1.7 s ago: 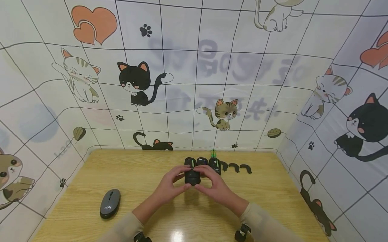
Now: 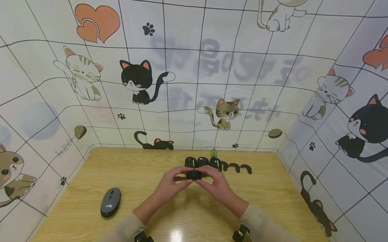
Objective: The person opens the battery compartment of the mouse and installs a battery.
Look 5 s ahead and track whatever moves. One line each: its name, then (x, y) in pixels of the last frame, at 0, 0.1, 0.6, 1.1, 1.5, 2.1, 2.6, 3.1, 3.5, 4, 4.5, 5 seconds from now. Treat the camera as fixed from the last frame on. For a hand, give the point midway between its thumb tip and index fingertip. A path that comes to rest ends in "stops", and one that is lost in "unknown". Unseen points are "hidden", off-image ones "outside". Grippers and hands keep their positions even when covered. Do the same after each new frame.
black wireless mouse: (193, 175) (193, 176) (194, 181) (193, 182) (194, 183) stops
black battery cover: (193, 172) (193, 172) (194, 171) (193, 172) (194, 173) (194, 173) (194, 174) (194, 173) (195, 172) (199, 169) (207, 165) (217, 163)
right hand: (197, 176) (197, 176) (197, 172) (197, 174) (196, 176) (197, 175) (197, 175) (197, 174) (198, 173) (202, 168) (210, 165) (220, 164)

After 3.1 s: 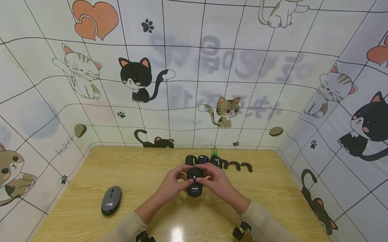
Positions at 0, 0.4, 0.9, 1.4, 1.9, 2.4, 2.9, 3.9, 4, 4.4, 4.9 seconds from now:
black battery cover: (195, 172) (195, 171) (200, 167) (207, 164) (217, 162) (227, 161) (238, 159) (254, 160) (255, 160) (258, 160) (259, 163)
right hand: (197, 173) (198, 171) (202, 167) (211, 164) (221, 162) (231, 161) (241, 160) (257, 160) (258, 160) (261, 161) (262, 163)

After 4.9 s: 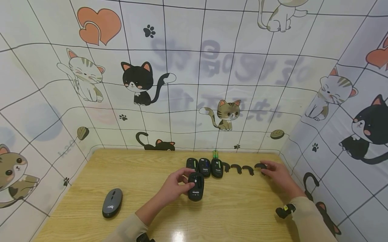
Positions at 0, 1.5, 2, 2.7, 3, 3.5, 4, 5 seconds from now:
right hand: (264, 166) (263, 169) (262, 165) (241, 156) (229, 154) (221, 152) stops

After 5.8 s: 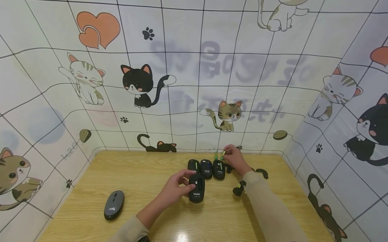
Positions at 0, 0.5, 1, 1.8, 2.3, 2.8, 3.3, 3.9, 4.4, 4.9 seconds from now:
green battery: (222, 155) (224, 154) (222, 154) (210, 164) (205, 171) (201, 177) (200, 181) stops
right hand: (226, 154) (228, 151) (224, 151) (212, 161) (207, 168) (203, 173) (202, 178) (201, 179) (201, 176) (199, 177)

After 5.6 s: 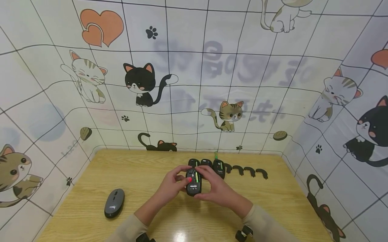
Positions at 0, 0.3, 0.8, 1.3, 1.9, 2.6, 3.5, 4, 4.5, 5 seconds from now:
black wireless mouse: (194, 182) (194, 180) (190, 176) (184, 172) (181, 166) stops
green battery: (197, 177) (196, 175) (193, 172) (187, 168) (184, 162) stops
left hand: (194, 174) (195, 176) (191, 177) (185, 173) (182, 167) (182, 165) (182, 166) (182, 168) (183, 168) (178, 168)
right hand: (196, 182) (196, 180) (193, 178) (188, 174) (184, 168) stops

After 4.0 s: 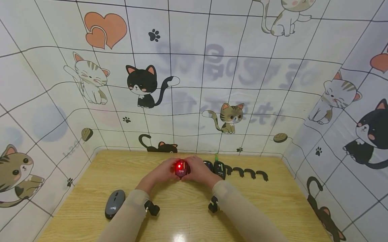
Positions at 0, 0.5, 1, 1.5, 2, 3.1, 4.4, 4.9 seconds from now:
gray wireless mouse: (115, 204) (115, 204) (115, 204) (115, 204) (115, 204) (115, 204) (117, 204) (124, 199)
left hand: (183, 169) (183, 169) (179, 169) (169, 172) (154, 177) (122, 194) (116, 203) (123, 199)
right hand: (184, 171) (184, 171) (184, 171) (178, 174) (169, 182) (139, 196) (116, 207) (122, 202)

